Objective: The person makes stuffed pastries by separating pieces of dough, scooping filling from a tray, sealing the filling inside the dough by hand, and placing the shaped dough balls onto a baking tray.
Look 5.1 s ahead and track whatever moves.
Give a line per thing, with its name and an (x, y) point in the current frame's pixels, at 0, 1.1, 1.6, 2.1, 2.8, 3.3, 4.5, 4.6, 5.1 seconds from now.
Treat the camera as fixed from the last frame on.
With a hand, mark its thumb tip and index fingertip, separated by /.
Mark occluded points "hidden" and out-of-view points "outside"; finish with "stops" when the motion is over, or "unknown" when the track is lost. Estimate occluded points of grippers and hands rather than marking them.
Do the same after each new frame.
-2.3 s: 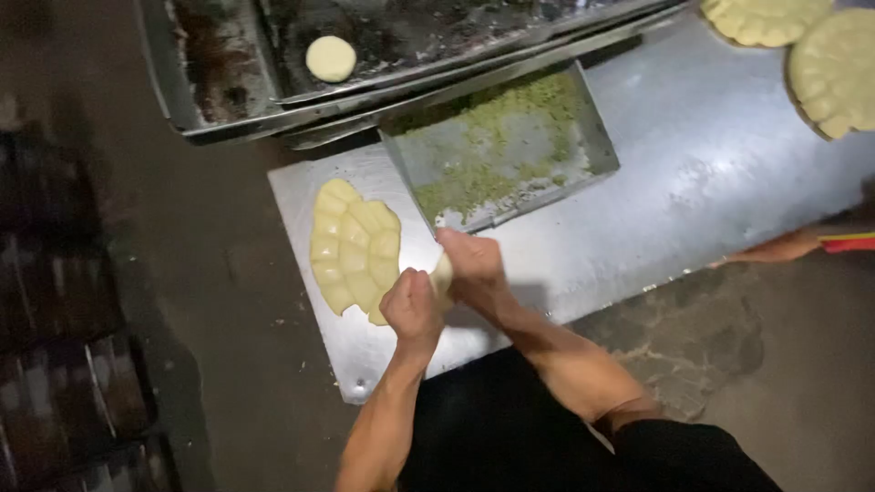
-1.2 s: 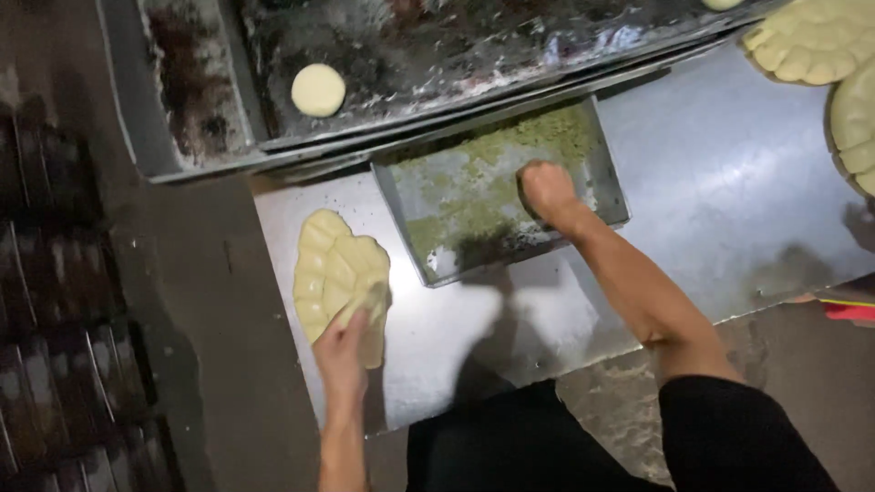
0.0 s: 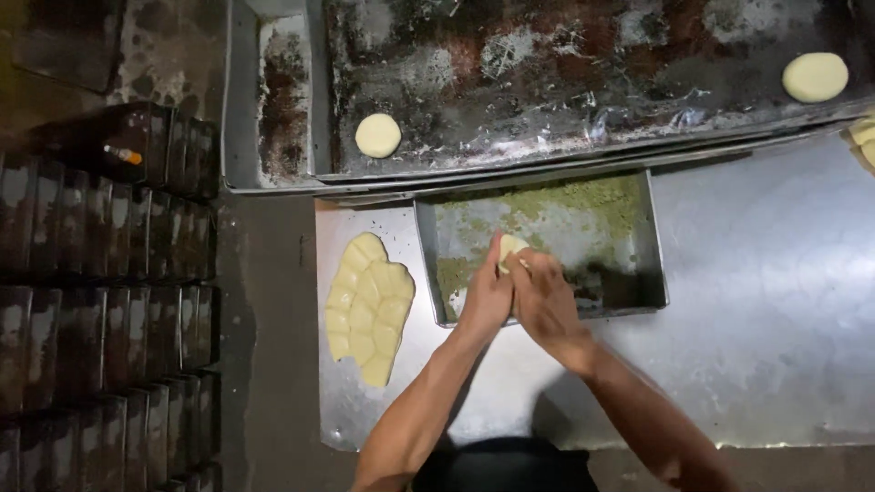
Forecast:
pale yellow dough piece: (511, 251) (401, 341) (435, 368) (464, 392) (451, 97) stops
pale yellow dough piece: hidden hidden (353, 323) (336, 412) (387, 358) (437, 366) (358, 367) (375, 353) (477, 263)
left hand: (504, 265)/(500, 234) (401, 317)/(437, 325) (370, 309)/(357, 308) (343, 417)/(341, 411) (382, 349)/(389, 337) (425, 342)/(430, 333) (360, 370)/(363, 345) (374, 354)/(378, 331) (467, 249)/(482, 241)
right hand: (516, 279)/(511, 258) (398, 391)/(376, 373) (453, 402)/(439, 380) (471, 410)/(456, 377) (409, 249)/(410, 238) (449, 362)/(452, 346) (484, 242)/(481, 238) (493, 247)/(487, 243) (491, 266)/(484, 239)

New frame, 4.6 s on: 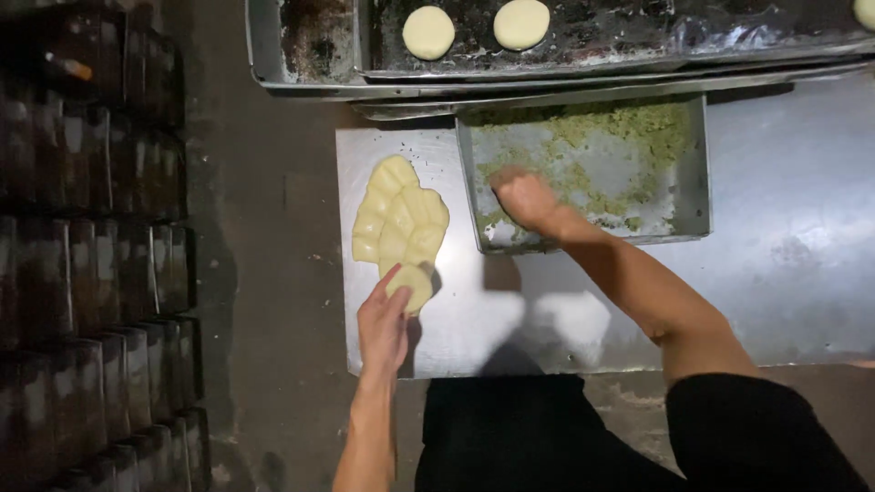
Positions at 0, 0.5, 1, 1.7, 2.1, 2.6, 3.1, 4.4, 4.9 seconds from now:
pale yellow dough piece: (409, 287) (509, 203) (517, 197) (525, 199) (485, 188) (458, 254) (649, 0) stops
pale yellow dough piece: hidden hidden hidden hidden hidden hidden hidden (457, 285) (457, 265)
left hand: (403, 290)/(403, 269) (505, 186)/(516, 182) (518, 189)/(523, 180) (523, 182)/(539, 174) (447, 167)/(493, 190) (419, 244)/(458, 249) (341, 331)/(349, 326) (431, 271)/(442, 263) (449, 272)/(458, 263)
right hand: (509, 195)/(501, 192) (537, 201)/(534, 173) (566, 175)/(566, 147) (555, 198)/(562, 189) (489, 230)/(488, 221) (452, 305)/(433, 290) (466, 324)/(457, 292) (461, 297)/(464, 267) (463, 320)/(459, 298)

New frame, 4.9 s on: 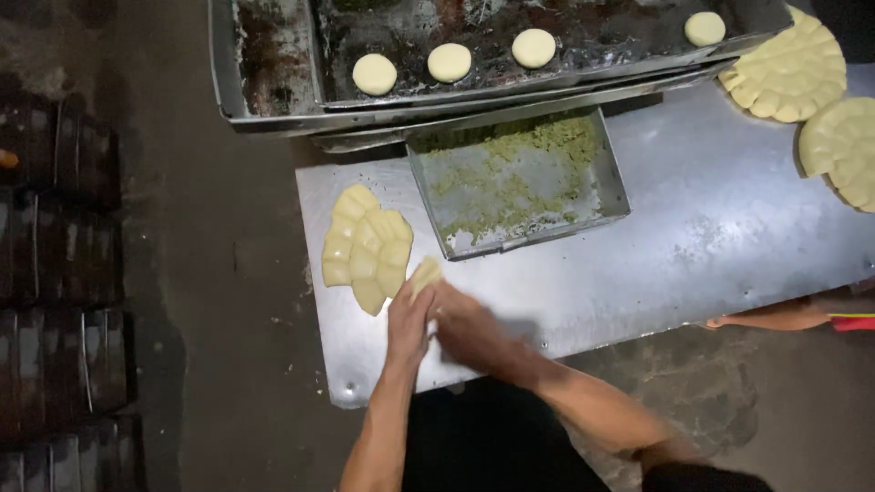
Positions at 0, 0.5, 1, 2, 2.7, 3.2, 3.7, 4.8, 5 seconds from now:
pale yellow dough piece: (424, 277) (333, 373) (413, 254) (498, 194) (437, 248) (390, 285) (465, 325) outside (618, 26)
pale yellow dough piece: hidden hidden hidden hidden hidden hidden (370, 276) (369, 365) (401, 314)
left hand: (418, 285)/(424, 276) (327, 380)/(328, 376) (402, 261)/(401, 256) (485, 207)/(482, 192) (401, 217)/(435, 237) (389, 254)/(411, 254) (390, 277)/(370, 280) (368, 357)/(351, 346) (399, 312)/(395, 304)
right hand: (437, 322)/(431, 302) (506, 151)/(502, 147) (494, 199)/(492, 198) (507, 213)/(500, 202) (448, 266)/(436, 245) (405, 296)/(390, 284) (492, 333)/(491, 333) (624, 29)/(626, 9) (548, 103)/(547, 106)

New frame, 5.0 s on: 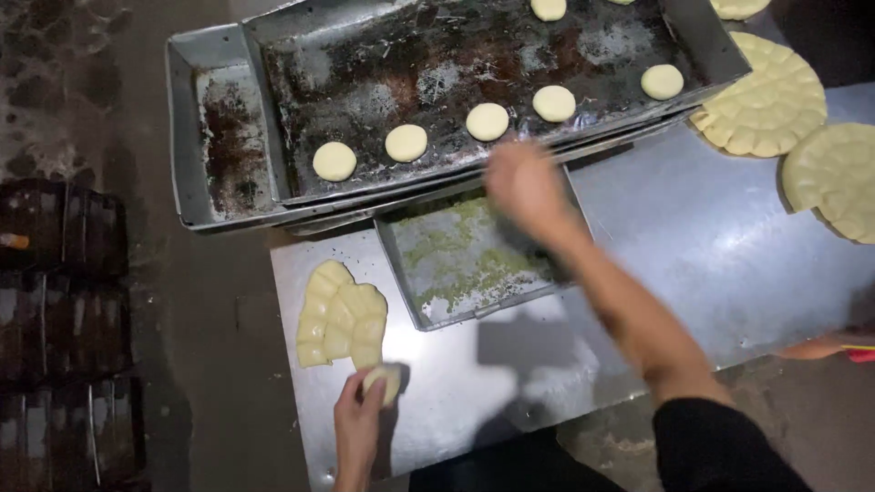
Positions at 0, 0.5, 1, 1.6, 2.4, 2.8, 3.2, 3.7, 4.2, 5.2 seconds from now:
pale yellow dough piece: (383, 384) (449, 361) (342, 414) (308, 417) (469, 253) (471, 263) (475, 264) (467, 276) (440, 290) (461, 371)
left hand: (380, 383)/(378, 373) (423, 355)/(426, 365) (325, 416)/(323, 398) (301, 420)/(306, 408) (465, 254)/(472, 248) (474, 265)/(471, 245) (466, 248)/(471, 236) (450, 251)/(469, 260) (424, 261)/(446, 271) (408, 364)/(404, 360)
right hand: (500, 172)/(500, 173) (449, 329)/(443, 328) (491, 232)/(494, 229) (515, 254)/(513, 253) (494, 275)/(481, 251) (491, 252)/(488, 240) (489, 258)/(488, 245) (475, 268)/(472, 252) (443, 280)/(441, 267) (469, 378)/(455, 371)

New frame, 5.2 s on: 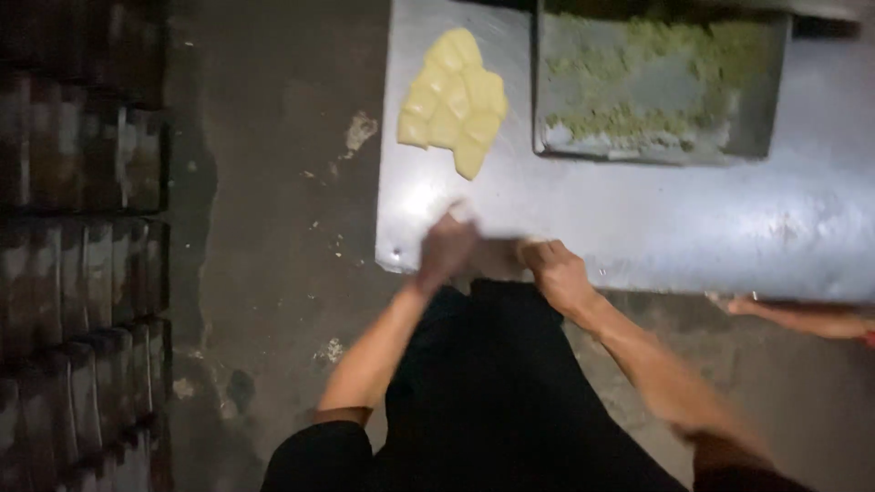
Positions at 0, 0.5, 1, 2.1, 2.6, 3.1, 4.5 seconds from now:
pale yellow dough piece: (528, 251) (626, 201) (747, 139) outside stops
pale yellow dough piece: (413, 131) (407, 169) (392, 234) (523, 186) (542, 183) (409, 215) (643, 99)
left hand: (475, 224)/(471, 218) (409, 168)/(392, 159) (398, 237)/(387, 223) (518, 184)/(512, 165) (510, 160)/(514, 177) (403, 209)/(406, 201) (607, 92)/(616, 101)
right hand: (540, 260)/(530, 248) (486, 216)/(500, 181) (736, 153)/(757, 119) (774, 39)/(751, 40) (567, 155)/(563, 156) (688, 103)/(705, 86) (666, 104)/(673, 85)

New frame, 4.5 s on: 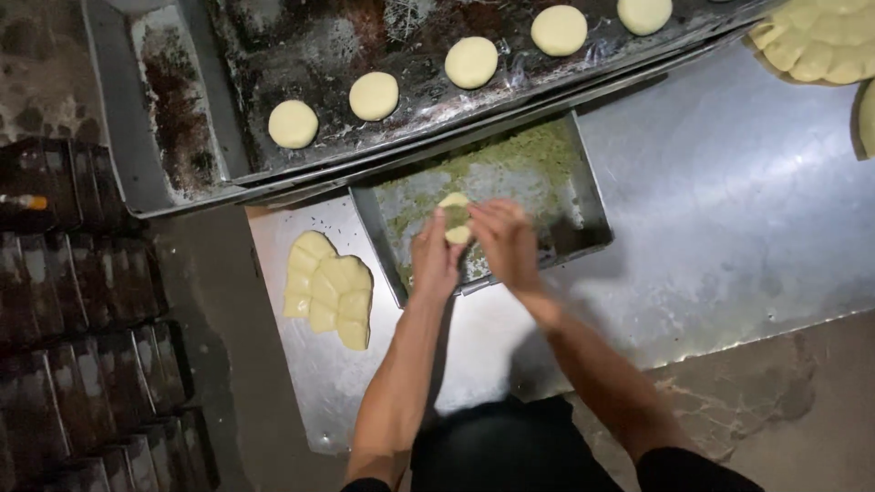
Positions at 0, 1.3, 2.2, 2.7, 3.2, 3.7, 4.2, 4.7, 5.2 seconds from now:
pale yellow dough piece: (455, 219) (377, 307) (421, 371) (438, 367) outside (239, 64) stops
pale yellow dough piece: hidden (305, 288) (305, 288) (311, 298) (337, 381) (271, 350) (344, 321) (287, 429) (346, 333)
left hand: (437, 213)/(455, 209) (350, 262)/(393, 268) (315, 407)/(326, 395) (336, 292)/(321, 292) (362, 377)/(343, 363) (291, 331)/(302, 315) (354, 308)/(351, 286) (294, 415)/(300, 402) (360, 324)/(367, 315)
right hand: (469, 221)/(468, 203) (390, 319)/(384, 310) (436, 372)/(427, 366) (437, 375)/(429, 361) (266, 1)/outside (305, 340)/(301, 321) (379, 329)/(372, 316) (473, 162)/(469, 147) (496, 188)/(495, 183)

